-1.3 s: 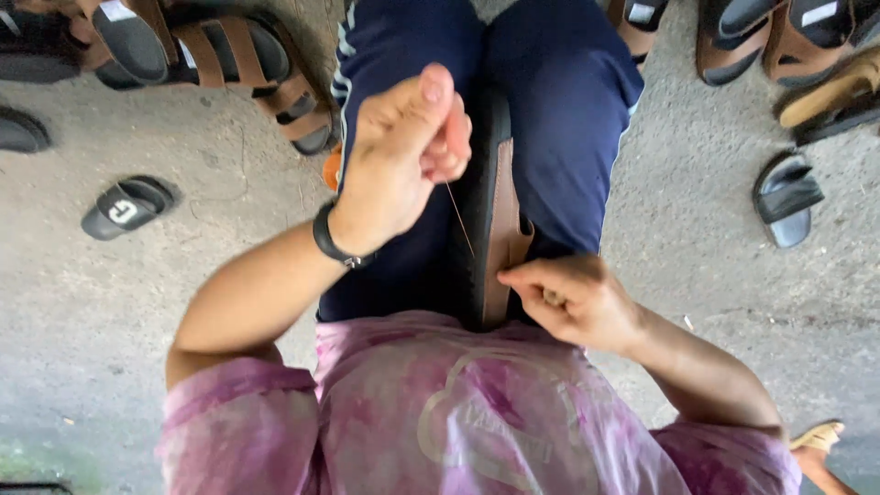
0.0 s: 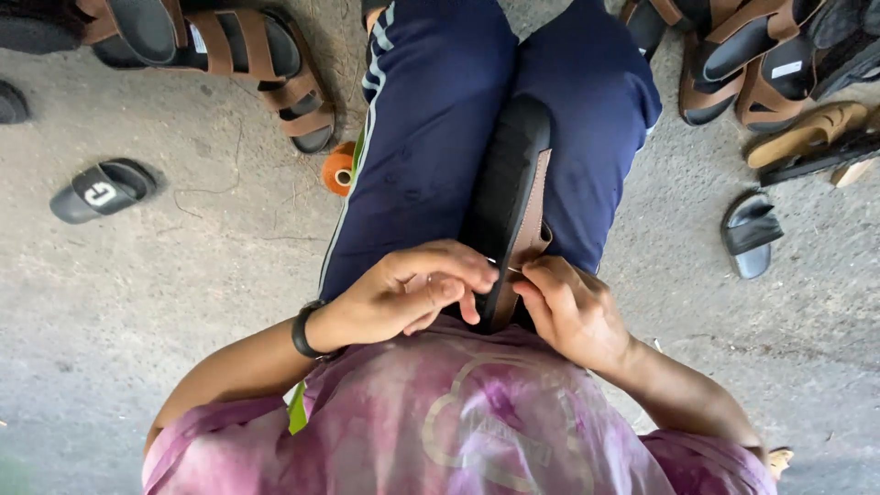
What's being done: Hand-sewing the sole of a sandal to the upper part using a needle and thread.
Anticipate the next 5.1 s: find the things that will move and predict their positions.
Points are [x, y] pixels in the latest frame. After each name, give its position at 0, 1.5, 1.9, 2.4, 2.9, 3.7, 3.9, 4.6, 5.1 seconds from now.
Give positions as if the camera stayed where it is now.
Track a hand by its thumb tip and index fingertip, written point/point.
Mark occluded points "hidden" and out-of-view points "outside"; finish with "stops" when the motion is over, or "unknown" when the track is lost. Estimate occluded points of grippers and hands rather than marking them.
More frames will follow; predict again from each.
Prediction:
sewing awl needle: [514, 271] [538, 276] [532, 259] [509, 257] [524, 263] [534, 277] [536, 280] [538, 271] [539, 264]
brown sewing thread: [492, 265] [496, 212] [414, 180] [402, 178] [487, 261] [564, 264] [539, 224] [494, 170] [481, 234]
left hand: [473, 293]/[478, 289] [509, 115]/[497, 151] [494, 272]/[496, 198] [497, 277]/[483, 225] [489, 267]/[481, 244] [496, 297]/[476, 298] [492, 293]/[466, 255] [519, 51]/[491, 126] [485, 239]/[479, 159]
right hand: [516, 287]/[523, 266] [546, 281]/[528, 270] [564, 264]/[524, 250] [524, 269]/[513, 248] [551, 281]/[530, 253] [782, 254]/[790, 239] [558, 306]/[580, 249] [556, 272]/[531, 256] [590, 256]/[586, 238]

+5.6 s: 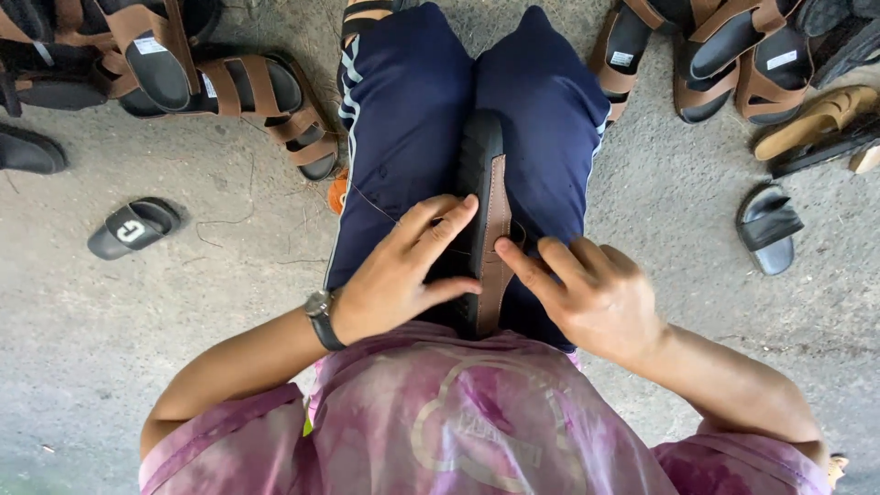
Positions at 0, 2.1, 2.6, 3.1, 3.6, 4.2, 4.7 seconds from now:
brown sewing thread: [378, 209] [534, 249] [445, 204] [450, 234] [449, 229] [489, 250] [374, 239]
left hand: [483, 280]/[472, 199] [473, 306]/[450, 256] [441, 142]/[463, 188] [459, 252]/[456, 176] [477, 265]/[469, 186] [476, 256]/[474, 238] [486, 288]/[480, 280]
right hand: [552, 260]/[503, 246] [757, 253]/[768, 229] [521, 282]/[500, 272] [532, 252]/[498, 239] [508, 256]/[498, 235] [570, 268]/[533, 239] [707, 251]/[716, 245]

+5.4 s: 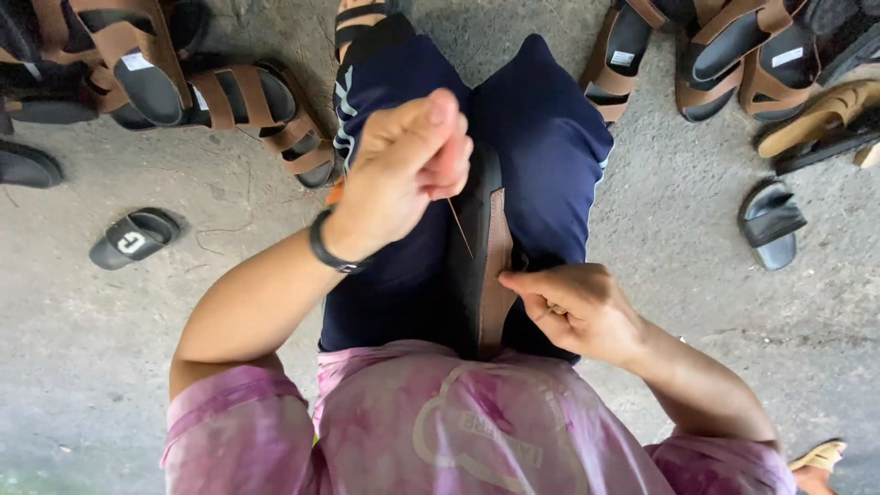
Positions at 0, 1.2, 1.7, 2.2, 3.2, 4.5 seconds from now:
brown sandal with black sole: [484, 250] [482, 233] [479, 230] [479, 241] [489, 267] [489, 222]
sewing awl needle: hidden [492, 262] hidden hidden hidden [504, 235]
brown sewing thread: [461, 230] [449, 266] [540, 261] [542, 254] [512, 231] [456, 227]
left hand: [433, 119]/[444, 174] [440, 307]/[440, 304] [490, 275]/[503, 263] [487, 311]/[464, 264] [487, 230]/[507, 265] [480, 262]/[470, 188]
right hand: [526, 288]/[508, 275] [506, 276]/[496, 254] [605, 275]/[542, 263] [859, 219]/[823, 212] [560, 274]/[597, 184] [550, 237]/[503, 223]

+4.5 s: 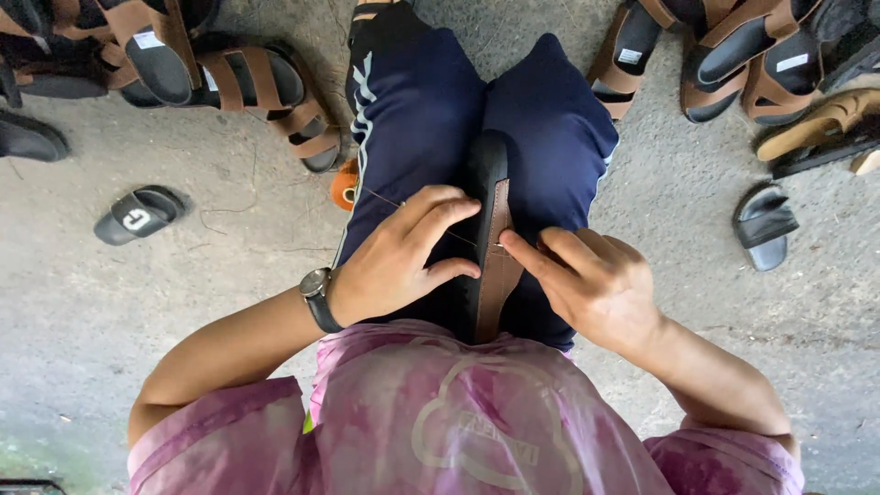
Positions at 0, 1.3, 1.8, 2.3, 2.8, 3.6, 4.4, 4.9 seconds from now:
brown sandal with black sole: [492, 237] [484, 226] [492, 228] [492, 234] [502, 231] [498, 227] [494, 217] [495, 211]
sewing awl needle: [505, 247] [496, 240] [509, 261] [520, 281] [557, 288] [513, 231] [508, 232] hidden
brown sewing thread: [461, 238] [445, 255] [479, 241] [392, 239] [507, 259] [389, 179] [462, 229] [577, 231]
left hand: [481, 271]/[476, 203] [471, 290]/[450, 265] [483, 255]/[474, 239] [500, 280]/[497, 276] [477, 245]/[485, 262] [487, 256]/[484, 191] [467, 268]/[450, 259] [505, 255]/[518, 236]
right hand: [547, 251]/[504, 236] [516, 257]/[507, 235] [547, 258]/[515, 237] [597, 276]/[591, 250] [534, 289]/[536, 249] [547, 230]/[513, 221] [513, 246]/[516, 226] [616, 251]/[562, 235]

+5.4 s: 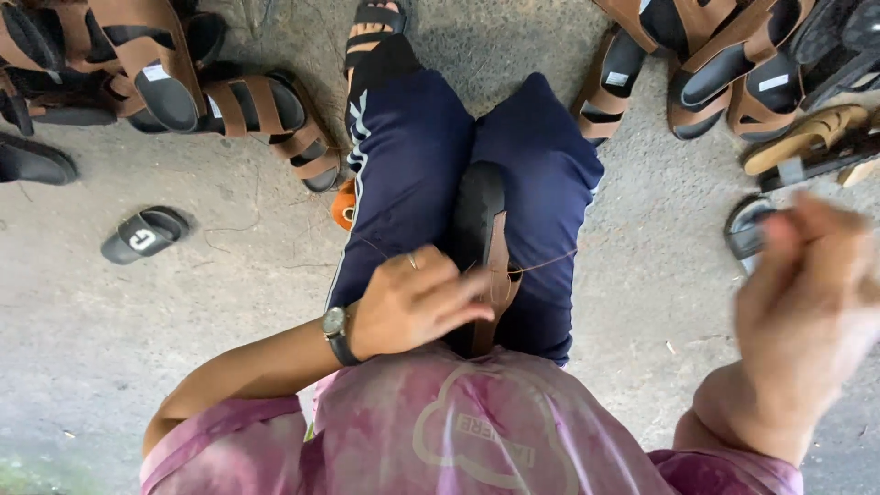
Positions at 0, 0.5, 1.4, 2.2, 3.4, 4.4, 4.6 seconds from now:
brown sandal with black sole: [483, 254] [490, 281] [487, 248] [468, 243] [482, 247] stops
sewing awl needle: hidden hidden [513, 260] [495, 247] hidden [503, 236] [505, 236]
brown sewing thread: [543, 264] [539, 230] [436, 207] [448, 238] [538, 238] [461, 226] [384, 191]
left hand: [489, 306]/[473, 276] [503, 232]/[526, 264] [407, 143]/[399, 146] [478, 271]/[448, 245] [488, 290]/[471, 258] [463, 233]/[460, 179] [483, 254]/[478, 205]
right hand: [724, 248]/[736, 231] [551, 285]/[539, 263] [540, 259]/[511, 238] [505, 260]/[506, 239] [666, 267]/[678, 269] [550, 238]/[509, 228] [553, 237]/[501, 222]

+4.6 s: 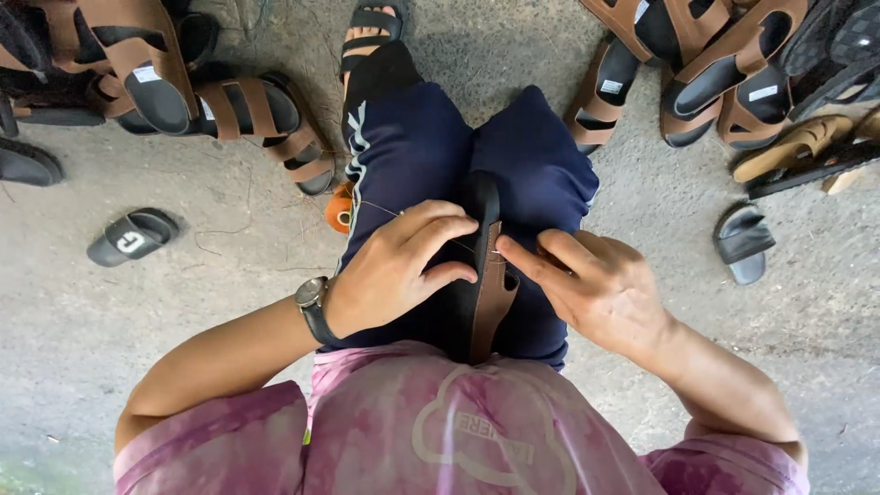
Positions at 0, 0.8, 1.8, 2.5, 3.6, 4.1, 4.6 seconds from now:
sewing awl needle: [502, 253] [501, 257] hidden [516, 258] [503, 248] [561, 278] [558, 266]
brown sewing thread: [382, 208] [343, 267] [547, 278] [455, 189] [458, 247] [377, 232] [503, 204]
left hand: [480, 270]/[476, 222] [453, 285]/[455, 281] [488, 305]/[469, 273] [426, 78]/[399, 123] [464, 274]/[462, 262] [500, 269]/[504, 276] [480, 280]/[462, 246]
right hand: [549, 254]/[498, 239] [507, 270]/[508, 246] [735, 268]/[725, 243] [528, 259]/[513, 250] [514, 261]/[510, 238] [576, 279]/[536, 266] [525, 296]/[517, 239]

